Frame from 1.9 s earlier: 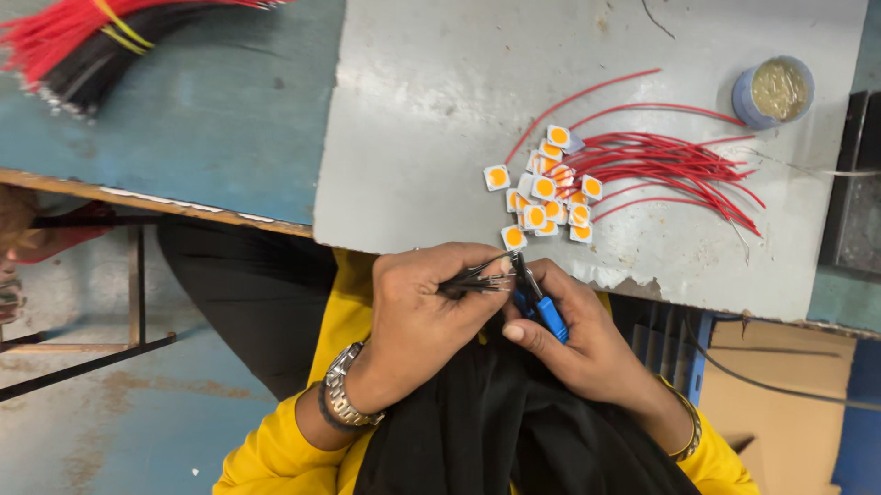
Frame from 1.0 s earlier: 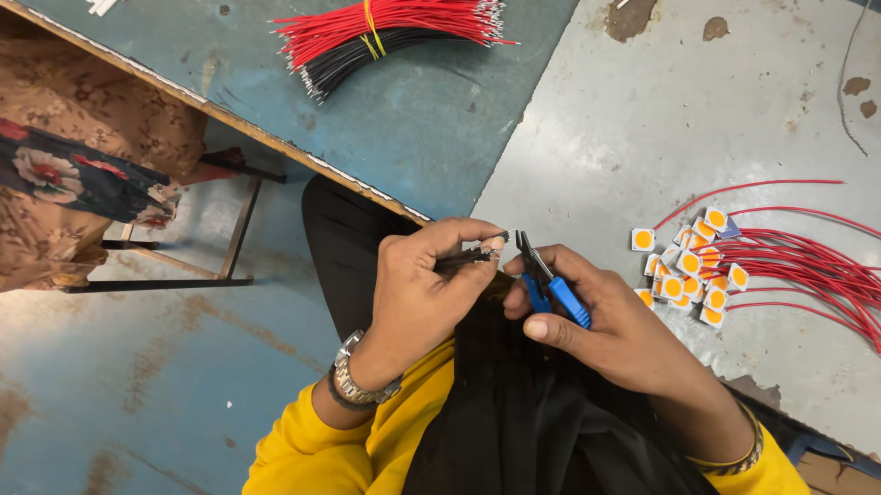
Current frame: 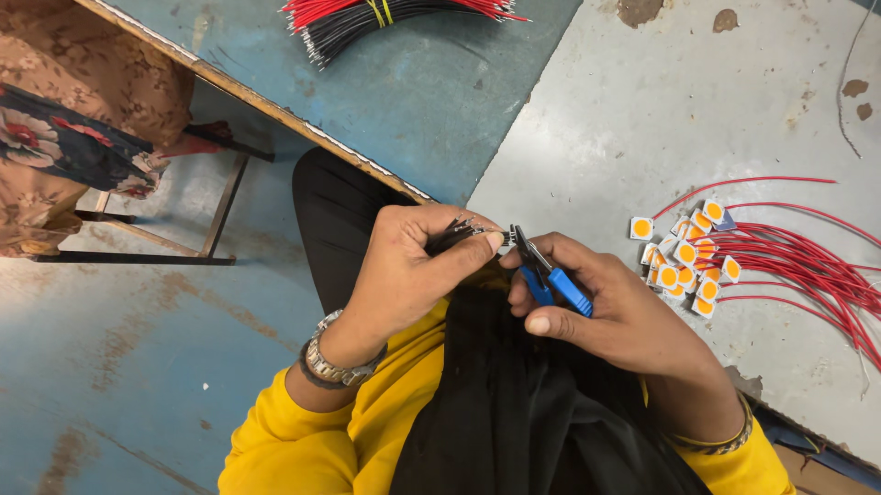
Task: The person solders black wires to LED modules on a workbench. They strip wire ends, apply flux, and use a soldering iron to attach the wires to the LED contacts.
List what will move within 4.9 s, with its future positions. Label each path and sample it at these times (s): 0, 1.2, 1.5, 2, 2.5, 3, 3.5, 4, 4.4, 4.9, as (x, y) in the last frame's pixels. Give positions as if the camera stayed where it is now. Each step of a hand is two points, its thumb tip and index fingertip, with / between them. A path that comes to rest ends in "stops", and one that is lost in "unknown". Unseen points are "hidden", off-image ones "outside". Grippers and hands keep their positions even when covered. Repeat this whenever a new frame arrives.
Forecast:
blue-handled wire cutters: (544, 272) (536, 266) (512, 265) (518, 258) (548, 286) (545, 297) (539, 285) stops
small bunch of black wires: (449, 239) (454, 238) (428, 244) (417, 243) (457, 248) (461, 254) (461, 257) (459, 259) (459, 257) (464, 255)
left hand: (490, 241)/(503, 241) (493, 233)/(505, 230) (467, 238)/(476, 230) (456, 234)/(460, 227) (480, 245)/(483, 236) stops
right hand: (524, 322)/(508, 267) (502, 311)/(507, 259) (478, 299)/(490, 265) (499, 307)/(491, 253) (526, 334)/(516, 282) (522, 345)/(511, 289) (519, 333)/(509, 284) (515, 334)/(507, 285) (516, 319)/(512, 286) (525, 329)/(510, 278)

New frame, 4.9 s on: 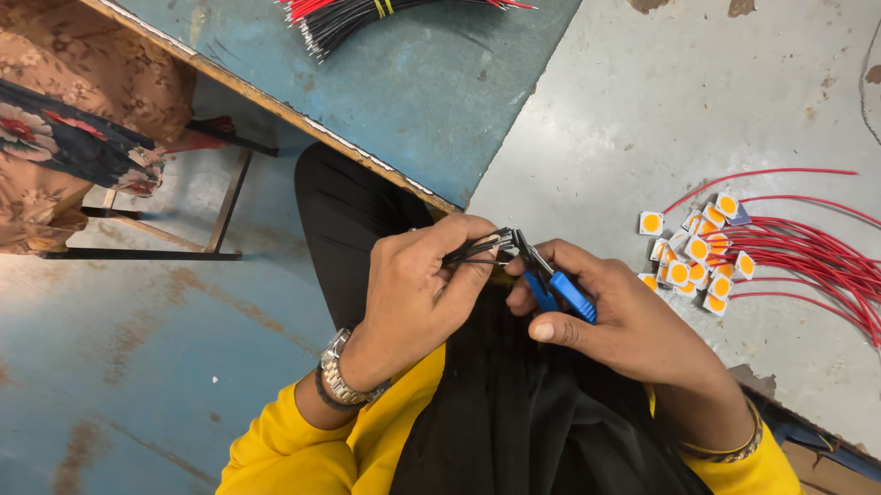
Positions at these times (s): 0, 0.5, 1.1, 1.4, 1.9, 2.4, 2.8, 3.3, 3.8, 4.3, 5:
blue-handled wire cutters: (546, 278) (544, 276) (544, 277) (543, 275) (548, 272) (547, 277) (545, 280) (545, 280) (505, 272) (532, 272) (529, 272)
small bunch of black wires: (468, 252) (465, 250) (463, 251) (463, 251) (466, 253) (468, 259) (463, 266) (463, 267) (421, 267) (439, 239) (445, 255)
left hand: (486, 248)/(491, 237) (479, 253)/(487, 238) (479, 253)/(486, 238) (481, 255)/(486, 239) (483, 254)/(493, 234) (479, 258)/(494, 229) (485, 258)/(497, 235) (485, 258)/(496, 232) (446, 252)/(455, 227) (459, 235)/(457, 225) (472, 247)/(476, 225)
right hand: (530, 327)/(515, 274) (525, 323)/(511, 272) (522, 317)/(509, 275) (522, 307)/(516, 280) (529, 323)/(516, 269) (526, 341)/(515, 274) (526, 339)/(514, 278) (523, 336)/(517, 281) (479, 312)/(484, 280) (513, 325)/(502, 275) (505, 324)/(494, 271)

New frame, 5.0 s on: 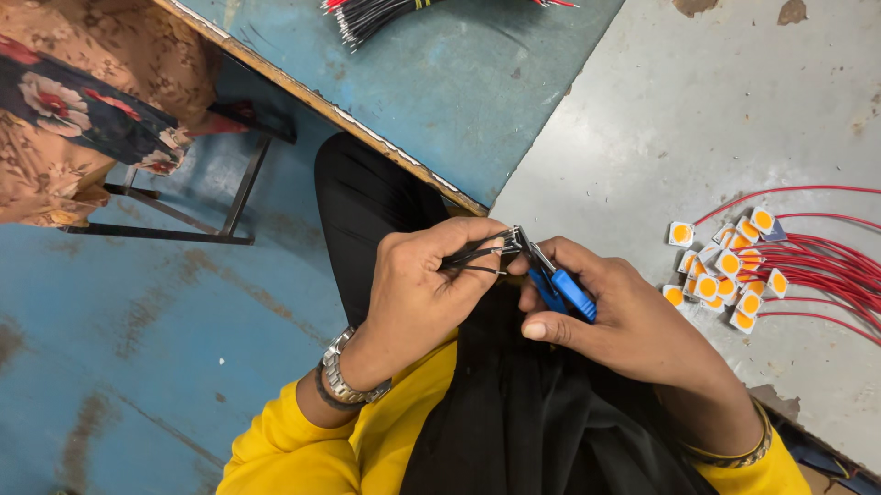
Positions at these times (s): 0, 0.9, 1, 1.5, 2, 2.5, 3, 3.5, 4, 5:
blue-handled wire cutters: (551, 276) (539, 267) (540, 267) (538, 273) (538, 272) (554, 276) (546, 277) (545, 273) (544, 273) (533, 270)
small bunch of black wires: (468, 254) (456, 252) (454, 251) (463, 262) (465, 264) (454, 243) (460, 241) (459, 250) (460, 251) (439, 251)
left hand: (496, 247)/(501, 226) (484, 245)/(489, 223) (482, 242)/(487, 220) (485, 248)/(490, 218) (486, 250)/(491, 220) (466, 239)/(469, 214) (481, 238)/(477, 233) (491, 238)/(480, 233) (492, 238)/(478, 234) (470, 241)/(461, 235)
right hand: (524, 328)/(515, 273) (512, 306)/(515, 276) (517, 314)/(510, 276) (521, 320)/(508, 272) (514, 315)/(512, 283) (536, 328)/(522, 279) (527, 322)/(514, 279) (522, 324)/(511, 276) (522, 319)/(512, 278) (506, 319)/(503, 282)

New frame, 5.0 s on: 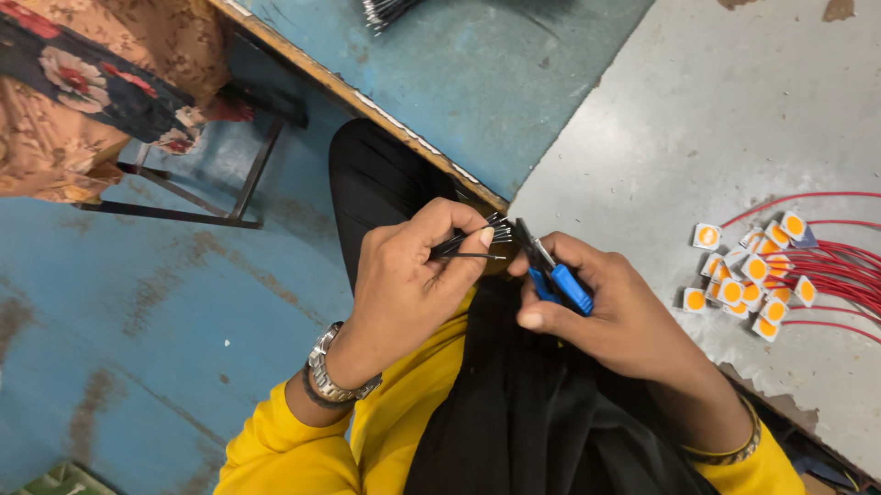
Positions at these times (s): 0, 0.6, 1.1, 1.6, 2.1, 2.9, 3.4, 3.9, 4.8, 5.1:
blue-handled wire cutters: (551, 267) (541, 270) (546, 269) (547, 266) (550, 268) (544, 272) (549, 271) outside (875, 62) (875, 62)
small bunch of black wires: (458, 243) (457, 250) (460, 252) (460, 248) (464, 224) (459, 240) (460, 240) (461, 211) (375, 202) (393, 202)
left hand: (490, 235)/(482, 228) (480, 240)/(486, 220) (488, 240)/(493, 222) (487, 234)/(491, 217) (483, 224)/(480, 223) (486, 235)/(490, 224) (489, 231)/(490, 218) (431, 212)/(454, 220) (368, 207)/(380, 222) (381, 215)/(391, 230)
right hand: (521, 315)/(519, 278) (522, 328)/(511, 270) (522, 320)/(513, 271) (516, 304)/(518, 278) (521, 316)/(518, 275) (515, 324)/(514, 273) (519, 314)/(525, 285) outside outside/(862, 133) (857, 227)/(824, 181)

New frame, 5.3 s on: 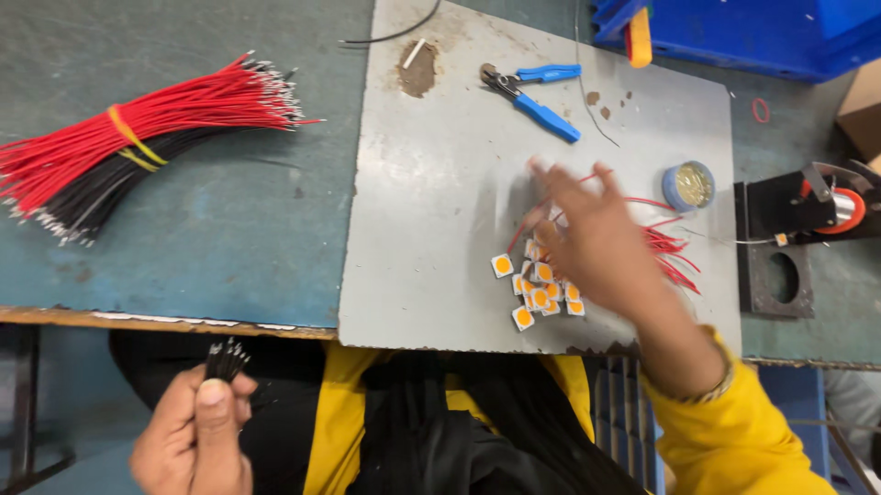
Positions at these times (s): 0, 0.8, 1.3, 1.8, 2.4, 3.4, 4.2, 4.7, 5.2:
small bunch of black wires: (223, 366) (100, 403) (399, 346) (127, 410) (393, 351) (423, 344) (233, 405) (399, 266) (483, 235)
small blue flux cup: (688, 186) (688, 186) (688, 186) (688, 186) (688, 186) (688, 186) (688, 186) (671, 171) (653, 156)
left hand: (214, 381)/(240, 380) (111, 417)/(156, 413) (394, 367)/(409, 358) (150, 438)/(199, 408) (387, 375)/(401, 384) (427, 369)/(432, 356) (251, 412)/(252, 402) (382, 291)/(376, 282) unknown
right hand: (533, 225)/(520, 183) (342, 404)/(323, 305) (441, 345)/(417, 303) (335, 390)/(332, 281) (399, 357)/(386, 294) (430, 342)/(414, 309) (689, 212)/(729, 189) unknown

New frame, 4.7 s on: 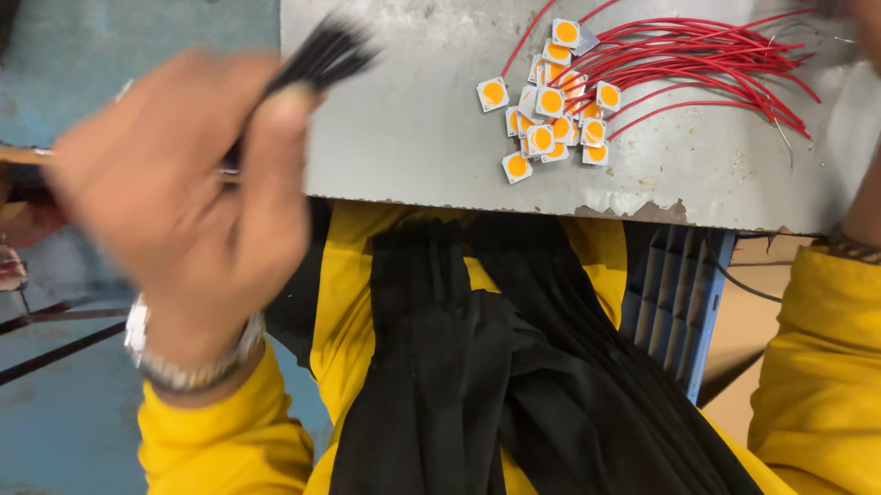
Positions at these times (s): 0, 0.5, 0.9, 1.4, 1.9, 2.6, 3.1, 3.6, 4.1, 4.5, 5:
small bunch of black wires: (303, 76) (443, 34) (535, 7) (529, 17) (526, 16) (530, 18) (524, 23) (526, 15) (528, 19) (527, 22) (521, 17)

